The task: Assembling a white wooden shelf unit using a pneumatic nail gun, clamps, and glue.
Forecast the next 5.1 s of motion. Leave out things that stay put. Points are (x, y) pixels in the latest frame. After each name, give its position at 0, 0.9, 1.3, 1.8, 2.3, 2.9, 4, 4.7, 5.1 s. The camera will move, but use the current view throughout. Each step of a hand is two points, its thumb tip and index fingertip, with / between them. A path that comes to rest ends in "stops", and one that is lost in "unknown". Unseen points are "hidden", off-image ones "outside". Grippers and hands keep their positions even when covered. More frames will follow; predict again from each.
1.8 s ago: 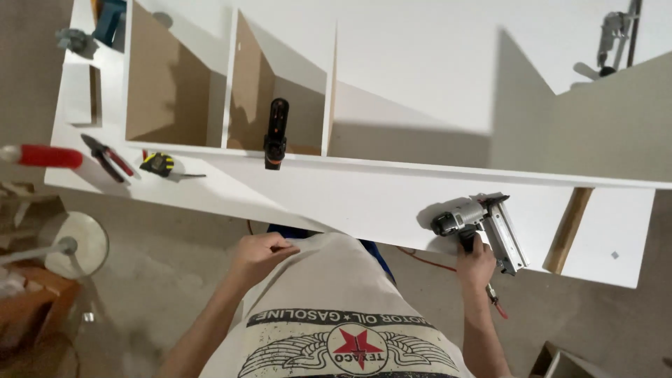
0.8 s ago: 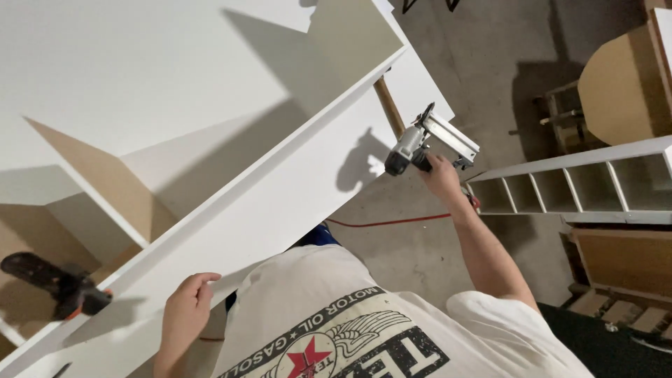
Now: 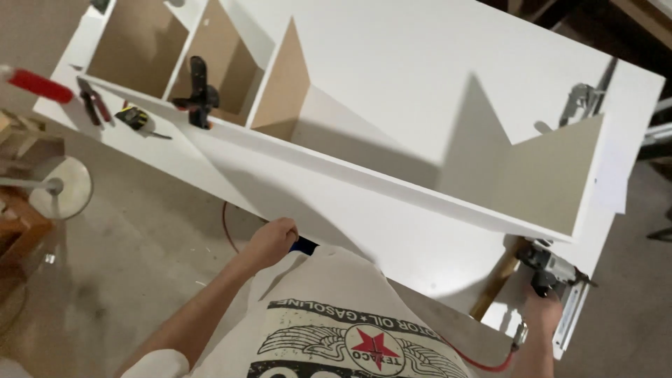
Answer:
silver and black pneumatic nail gun: (551, 273) (547, 286) stops
black spring clamp with orange tips: (198, 94) (198, 94) (183, 92) (141, 120) (293, 201) (282, 190) stops
small white spacer board: (226, 117) (226, 117) (183, 106) (220, 116) (217, 113) (202, 111) (217, 108) (230, 113) (220, 105)
left hand: (292, 232)/(295, 241) (147, 100)/(159, 104) (150, 115)/(184, 110) (156, 110)/(207, 116) (148, 103)/(211, 116) (160, 108)/(187, 104) (161, 62)/(172, 67) (170, 68)/(176, 69) (171, 67)/(179, 68)
right hand: (530, 286)/(537, 291) (475, 228)/(452, 230) (142, 97)/(198, 53) (109, 128)/(147, 81) (264, 207)/(272, 196) (165, 108)/(199, 108) (158, 102)/(184, 107) (173, 101)/(197, 108) (157, 94)/(181, 103)

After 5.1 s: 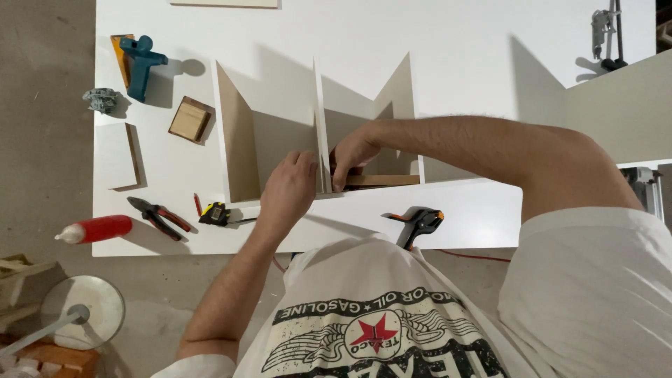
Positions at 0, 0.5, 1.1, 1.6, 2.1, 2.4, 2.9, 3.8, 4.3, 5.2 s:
small white spacer board: (376, 181) (378, 180) (381, 133) (288, 230) (130, 298) (140, 268) (147, 256) (144, 260) (146, 268) (146, 268)
left hand: (313, 165)/(311, 161) (317, 169)/(321, 134) (315, 169)/(320, 132) (288, 228)/(279, 208) (149, 295)/(150, 294) (154, 274)/(156, 276) (160, 265)/(164, 266) (156, 270)/(166, 267) (215, 276)/(223, 276) (104, 111)/(92, 93)
right hand: (330, 202)/(337, 197) (327, 202)/(337, 195) (346, 124)/(329, 112) (287, 185)/(238, 164) (334, 256)/(331, 257) (390, 259)/(388, 257) (404, 226)/(402, 177) (376, 221)/(372, 225) (361, 240)/(365, 253) (411, 250)/(415, 259)

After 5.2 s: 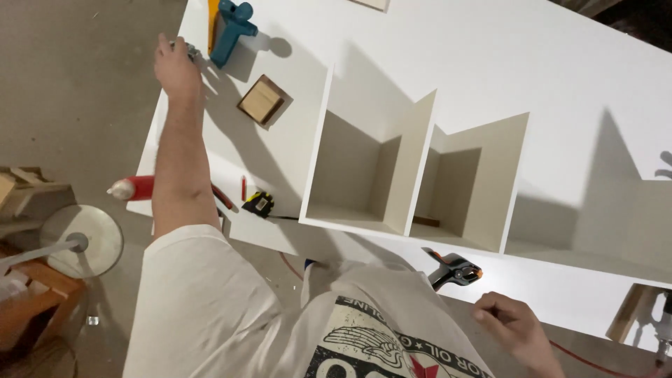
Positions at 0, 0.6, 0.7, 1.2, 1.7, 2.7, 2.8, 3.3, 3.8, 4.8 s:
blue-green patterned rag: (189, 50) (317, 152) (363, 219) (463, 348) (477, 328) outside outside (515, 320) outside (339, 275)
left hand: (187, 67)/(182, 46) (286, 140)/(280, 129) (324, 193)/(322, 178) (396, 262)/(397, 249) (416, 269)/(413, 244) (422, 294)/(407, 284) (428, 291)/(413, 282) (452, 264)/(451, 259) (588, 323)/(634, 309) unknown
right hand: (473, 312)/(474, 321) (402, 239)/(402, 227) (392, 232)/(403, 211) (446, 288)/(443, 288) (492, 261)/(483, 269) (454, 328)/(455, 316) (459, 319)/(461, 308) (466, 279)/(478, 277) (522, 307)/(532, 283) (407, 223)/(433, 217)

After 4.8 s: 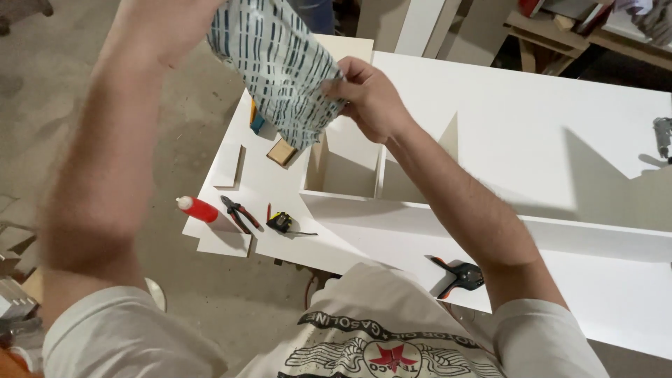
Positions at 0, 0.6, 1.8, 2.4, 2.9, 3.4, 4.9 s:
blue-green patterned rag: (278, 68) (339, 86) (411, 160) (440, 152) (437, 153) (437, 157) (429, 161)
right hand: (326, 91)/(336, 83) (394, 116)/(376, 87) (433, 148)/(416, 160) (474, 141)/(453, 140) (465, 123)/(452, 116) (466, 142)/(452, 120) (462, 176)/(472, 154)

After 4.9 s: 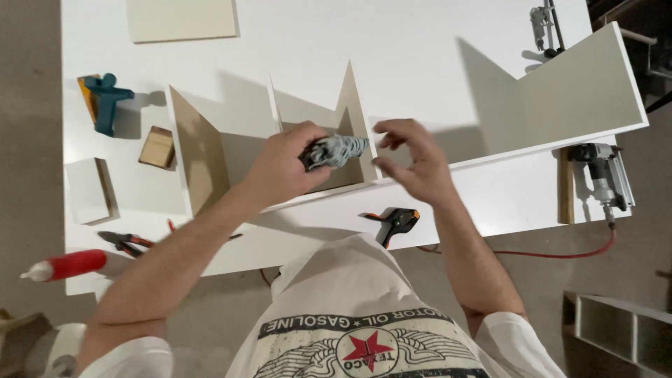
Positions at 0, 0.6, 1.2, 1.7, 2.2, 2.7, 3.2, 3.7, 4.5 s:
blue-green patterned rag: (334, 151) (362, 177) (369, 172) (371, 174) (371, 150) (227, 212) (326, 217) (350, 173) (360, 172)
left hand: (334, 171)/(330, 142) (348, 176)/(345, 179) (355, 171)/(349, 178) (356, 171)/(353, 179) (357, 156)/(349, 161) (227, 221)/(220, 225) (321, 225)/(324, 209) (319, 166)/(325, 156) (320, 169)/(321, 152)
right hand: (375, 158)/(379, 131) (419, 126)/(418, 125) (418, 123)/(418, 125) (418, 122)/(418, 123) (417, 123)/(417, 125) (437, 126)/(436, 127) (337, 224)/(331, 195) (357, 171)/(352, 167) (360, 163)/(361, 162)

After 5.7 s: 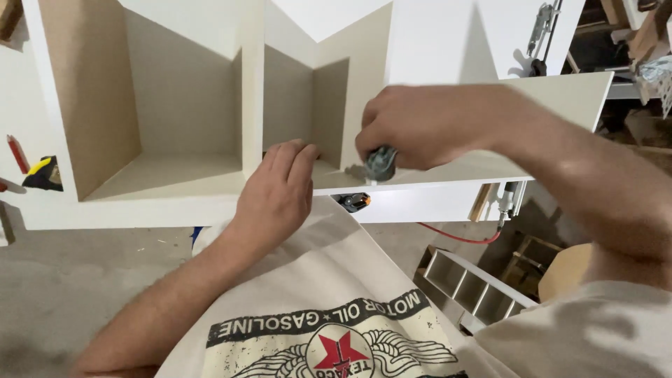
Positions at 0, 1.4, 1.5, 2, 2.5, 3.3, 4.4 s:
blue-green patterned rag: (380, 163) (352, 237) (345, 242) (304, 266) (315, 252) outside outside
left hand: (303, 166)/(316, 149) (276, 273)/(282, 262) (253, 271)/(261, 263) (113, 239)/(120, 239) (86, 232)/(93, 231) outside outside
right hand: (396, 154)/(372, 149) (358, 238)/(353, 216) (350, 244)/(348, 222) (306, 275)/(317, 253) (318, 262)/(336, 238) (15, 284)/outside (295, 244)/(288, 263)

